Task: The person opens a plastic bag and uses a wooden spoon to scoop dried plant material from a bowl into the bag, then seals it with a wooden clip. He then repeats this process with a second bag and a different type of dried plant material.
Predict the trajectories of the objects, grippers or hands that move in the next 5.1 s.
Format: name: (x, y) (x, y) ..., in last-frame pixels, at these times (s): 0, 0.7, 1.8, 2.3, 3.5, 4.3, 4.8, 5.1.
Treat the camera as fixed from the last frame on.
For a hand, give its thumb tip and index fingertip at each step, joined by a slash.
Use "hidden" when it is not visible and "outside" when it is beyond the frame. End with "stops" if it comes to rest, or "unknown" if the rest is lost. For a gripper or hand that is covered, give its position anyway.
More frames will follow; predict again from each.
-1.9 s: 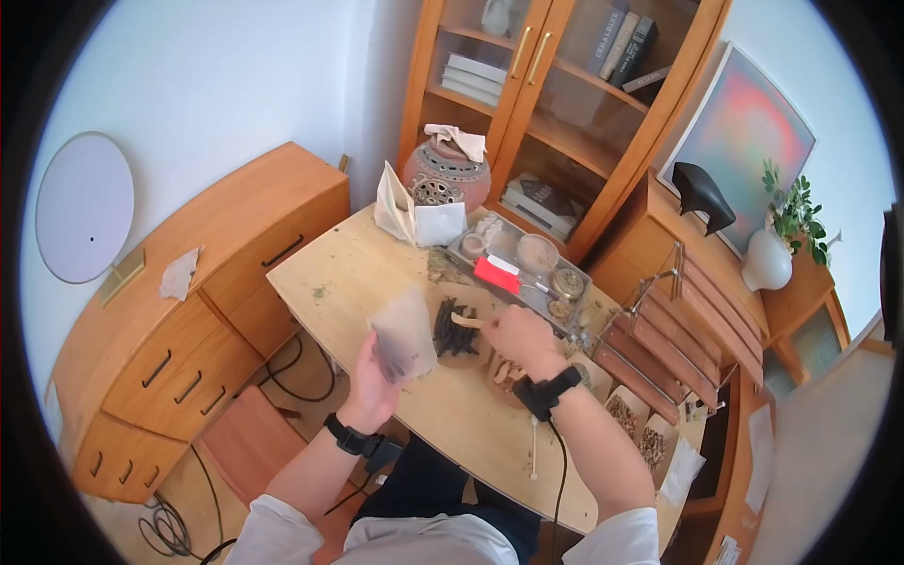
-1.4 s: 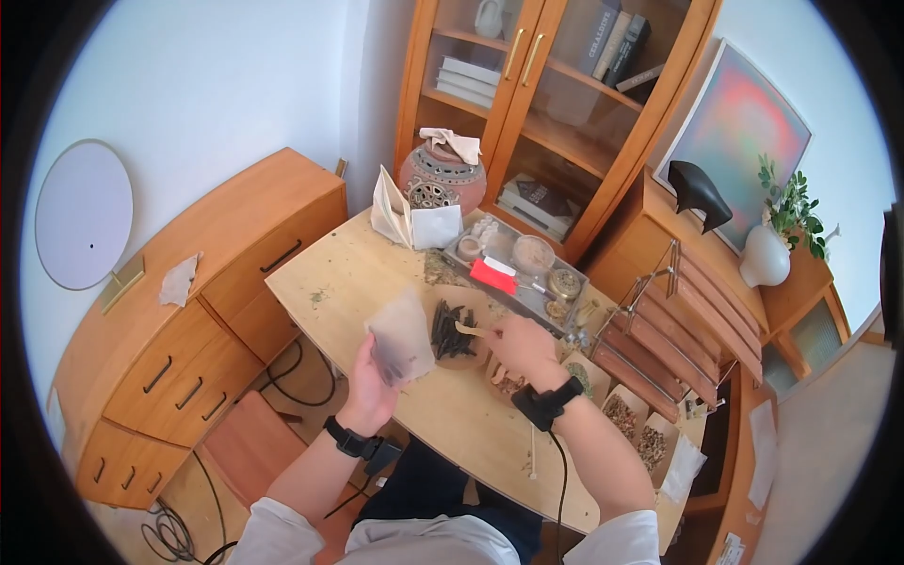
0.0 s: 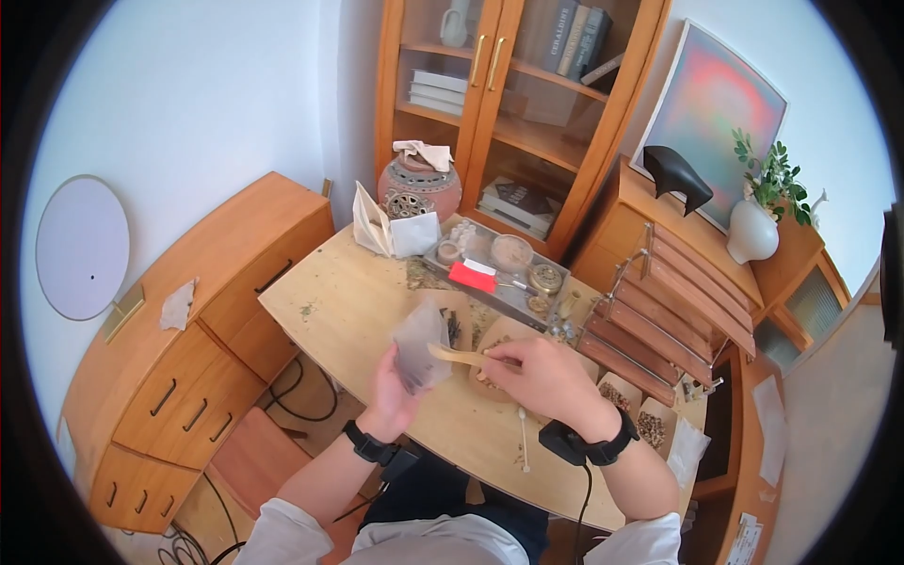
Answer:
translucent sachet bag: (421, 347) (385, 339) (392, 338) (406, 341) (379, 339) (377, 339) (386, 338) (378, 340)
wooden tongs: (463, 357) (459, 332) (477, 306) (457, 307) (454, 331) (439, 312) (468, 314) (449, 304)
left hand: (396, 342)/(422, 334) (360, 337)/(384, 327) (366, 336)/(390, 326) (381, 336)/(407, 329) (358, 338)/(380, 326) (354, 337)/(377, 324) (363, 338)/(387, 327) (356, 337)/(377, 325)
right hand: (492, 366)/(496, 366) (474, 337)/(479, 341) (491, 312)/(494, 312) (482, 332)/(484, 325) (472, 337)/(477, 339) (454, 318)/(460, 323) (486, 319)/(487, 316) (463, 307)/(466, 310)

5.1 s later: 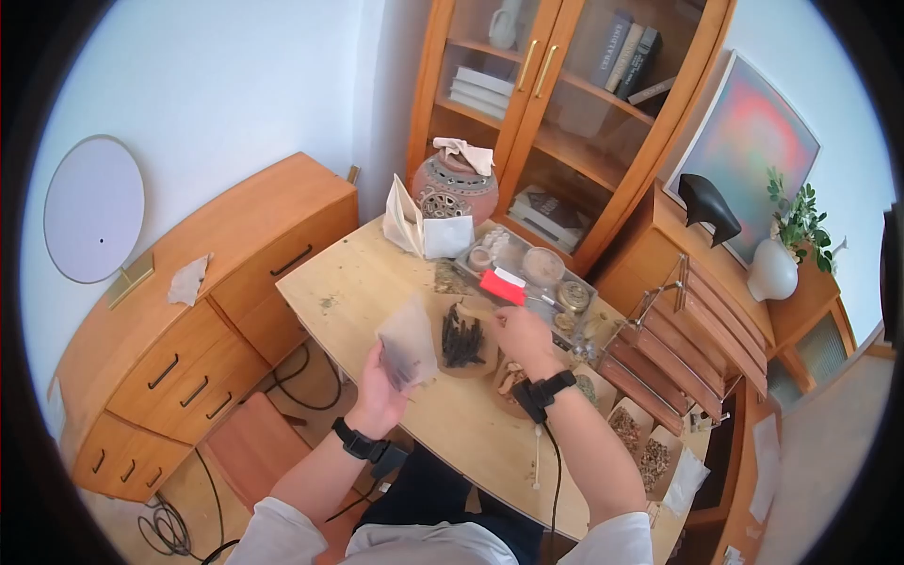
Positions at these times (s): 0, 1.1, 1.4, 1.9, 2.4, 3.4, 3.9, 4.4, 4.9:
translucent sachet bag: (405, 345) (426, 348) (436, 353) (410, 349) (410, 348) (431, 348) (436, 349) (441, 356) (441, 357)
wooden tongs: (480, 315) (479, 352) (479, 368) (499, 351) (488, 350) (495, 342) (503, 338) (479, 368) (480, 374)
left hand: (382, 340)/(405, 329) (398, 341)/(425, 330) (408, 346)/(435, 337) (386, 343)/(409, 332) (387, 344)/(410, 332) (401, 343)/(426, 331) (405, 346)/(429, 334) (409, 348)/(434, 338) (410, 349)/(436, 340)
right hand: (495, 319)/(497, 322) (506, 366)/(505, 359) (504, 382)/(508, 370) (518, 357)/(522, 361) (507, 355)/(507, 357) (522, 358)/(522, 354) (530, 354)/(527, 348) (501, 380)/(503, 372) (504, 385)/(505, 376)

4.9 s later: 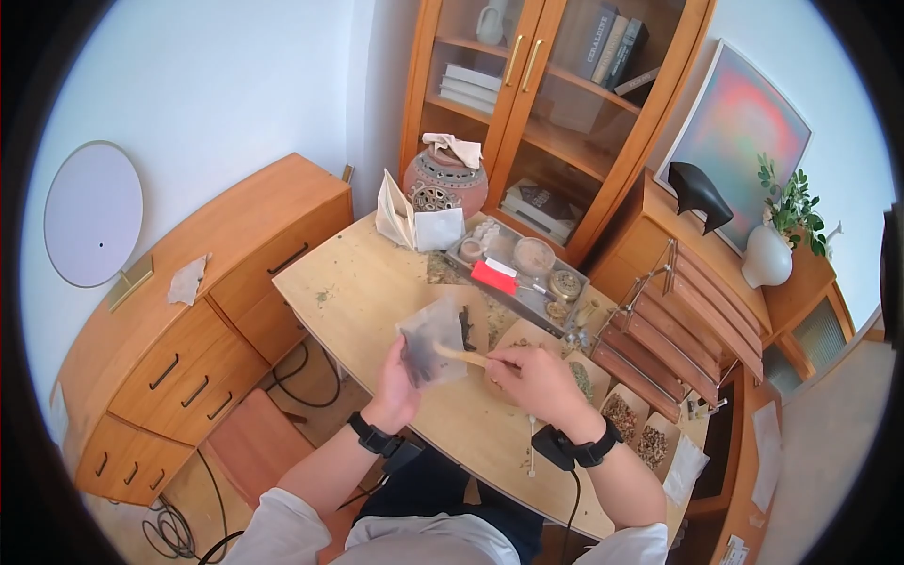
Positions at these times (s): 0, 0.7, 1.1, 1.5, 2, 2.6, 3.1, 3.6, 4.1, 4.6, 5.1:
translucent sachet bag: (432, 345) (440, 348) (399, 333) (402, 333) (405, 334) (423, 336) (437, 347) (400, 335) (399, 338) stops
wooden tongs: (469, 357) (464, 347) (486, 334) (473, 345) (465, 347) (487, 334) (479, 354) (479, 338) (460, 348) (470, 340) (472, 361)
left hand: (402, 337)/(427, 328) (409, 338)/(438, 330) (373, 329)/(396, 316) unknown
right hand: (492, 368)/(494, 359) (487, 358)/(492, 346) (510, 342)/(513, 343) (491, 346)/(496, 356) (483, 349)/(486, 357) (519, 348)/(517, 344) (505, 365)/(510, 359) (501, 344)/(504, 346) (473, 356)/(478, 357) (485, 348)/(489, 352) (486, 366)/(499, 367)

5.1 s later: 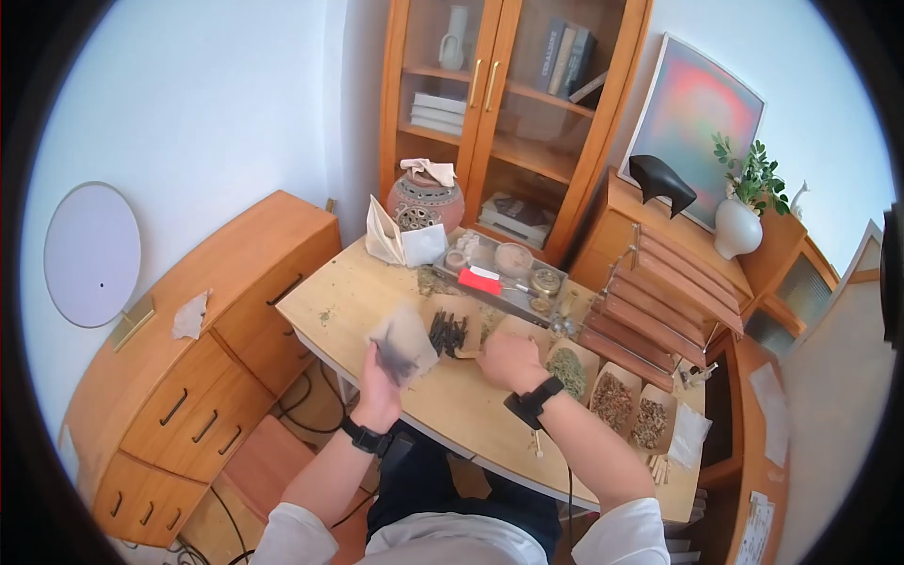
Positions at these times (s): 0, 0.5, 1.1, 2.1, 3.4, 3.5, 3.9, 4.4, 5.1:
translucent sachet bag: (403, 345) (431, 310) (415, 339) (420, 352) stops
wooden tongs: (469, 353) (468, 361) (481, 334) (475, 338) (481, 340) (471, 343) (458, 346) (466, 342) (469, 342)
left hand: (375, 342)/(396, 329) (399, 307)/(416, 303) (388, 332)/(410, 323) (397, 347)/(417, 335) stops
right hand: (482, 355)/(493, 356) (478, 361)/(489, 364) (497, 341)/(502, 350) (491, 342)/(498, 349) (502, 351)/(501, 354) (494, 355)/(494, 356) (479, 357)/(482, 355) (489, 356)/(491, 354) (493, 354)/(491, 353)

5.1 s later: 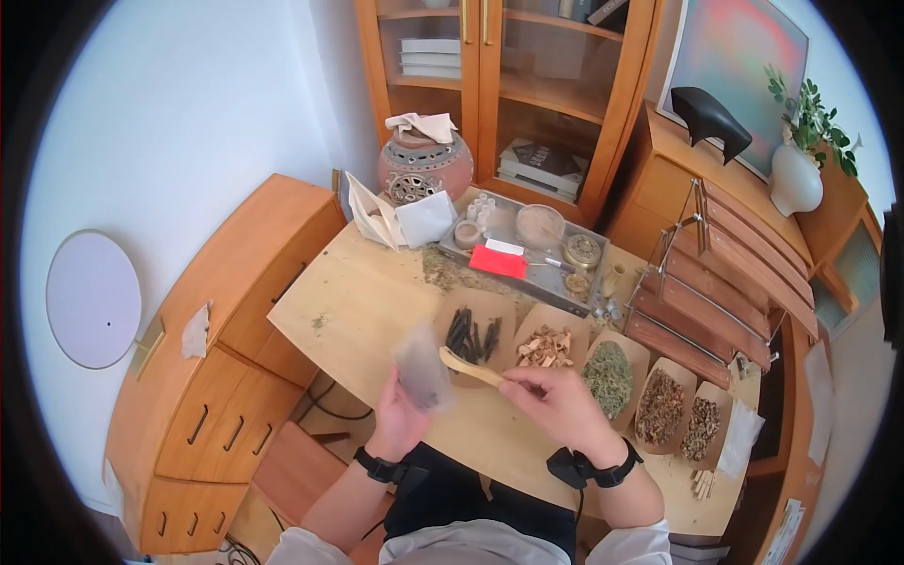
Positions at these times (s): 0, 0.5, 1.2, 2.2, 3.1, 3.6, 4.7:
wooden tongs: (476, 370) (471, 380) (497, 347) (494, 333) (491, 337) (449, 364) (487, 337)
right hand: (507, 389)/(508, 381) (503, 401)/(506, 389) (522, 360)/(528, 358) (517, 338)/(522, 338) (512, 344)/(519, 345) (477, 379)/(485, 370) (504, 343)/(515, 345)

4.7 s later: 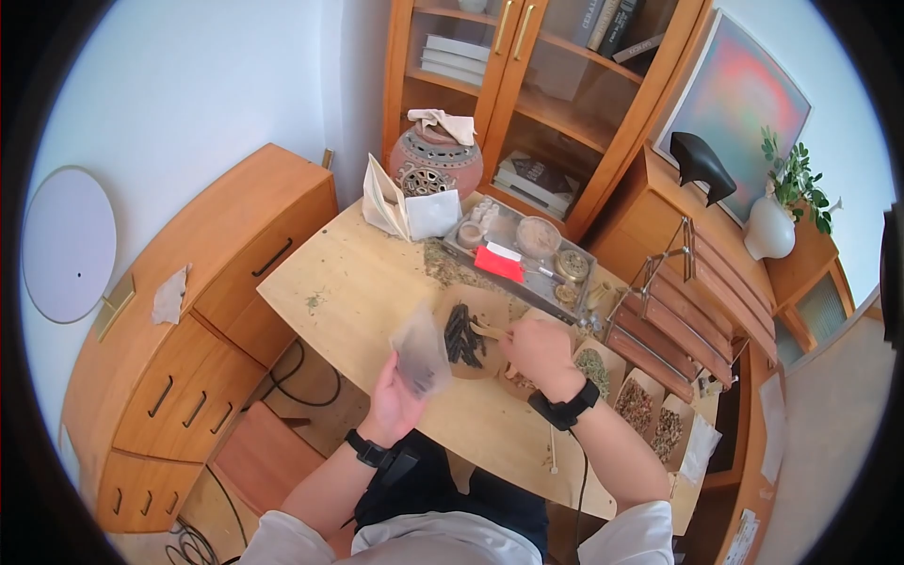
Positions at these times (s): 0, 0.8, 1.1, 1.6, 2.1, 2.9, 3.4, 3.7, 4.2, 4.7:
wooden tongs: (490, 332) (477, 338) (462, 354) (496, 336) (484, 345) (468, 360) (498, 325) (486, 340) (499, 327) (466, 359)
right hand: (506, 339)/(514, 342) (510, 356)/(511, 351) (493, 365)/(491, 358) (517, 343)/(518, 345) (498, 354)/(505, 360) (494, 372)/(495, 363) (525, 342)/(525, 337) (506, 346)/(511, 352) (522, 342)/(523, 336) (493, 376)/(496, 365)

